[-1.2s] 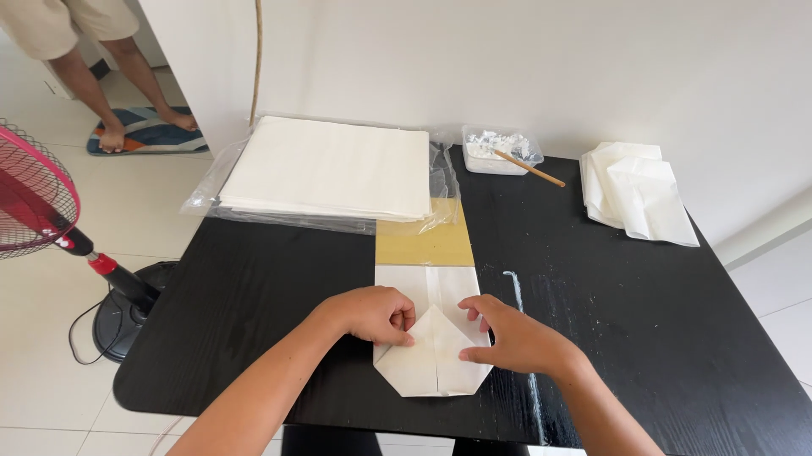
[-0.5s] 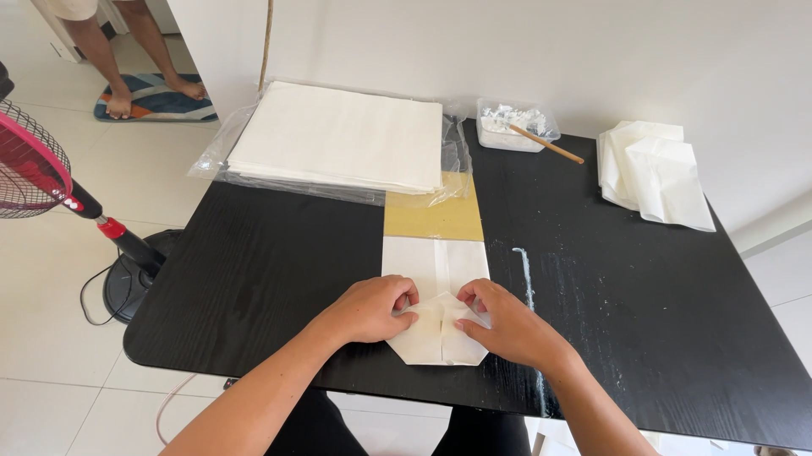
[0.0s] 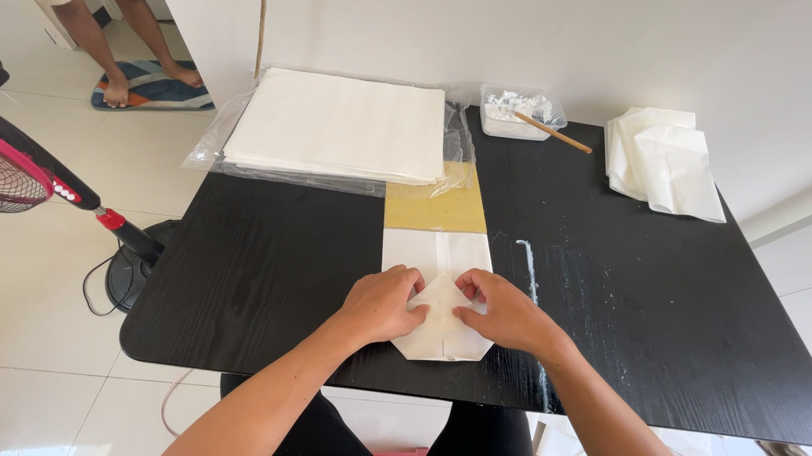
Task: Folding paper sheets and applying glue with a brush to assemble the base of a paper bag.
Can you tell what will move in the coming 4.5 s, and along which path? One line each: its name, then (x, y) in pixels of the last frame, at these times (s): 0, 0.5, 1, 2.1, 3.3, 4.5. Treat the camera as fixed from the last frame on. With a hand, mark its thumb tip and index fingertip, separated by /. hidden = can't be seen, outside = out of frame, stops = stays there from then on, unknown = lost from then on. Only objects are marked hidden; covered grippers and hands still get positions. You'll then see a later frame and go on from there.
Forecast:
white paper bag with yellow cardboard insert: (438, 289) (438, 288) (437, 289) (440, 294) (435, 314) (436, 295)
wooden glue brush: (553, 132) (553, 132) (553, 132) (553, 132) (553, 132) (590, 95)
left hand: (423, 311)/(417, 296) (427, 308)/(421, 296) (428, 309)/(428, 284) (424, 372)/(441, 327) (438, 370)/(437, 347) (405, 323)/(407, 301)
right hand: (460, 314)/(458, 293) (458, 310)/(455, 292) (452, 310)/(452, 282) (464, 357)/(439, 319) (445, 374)/(449, 353) (592, 102)/(582, 101)

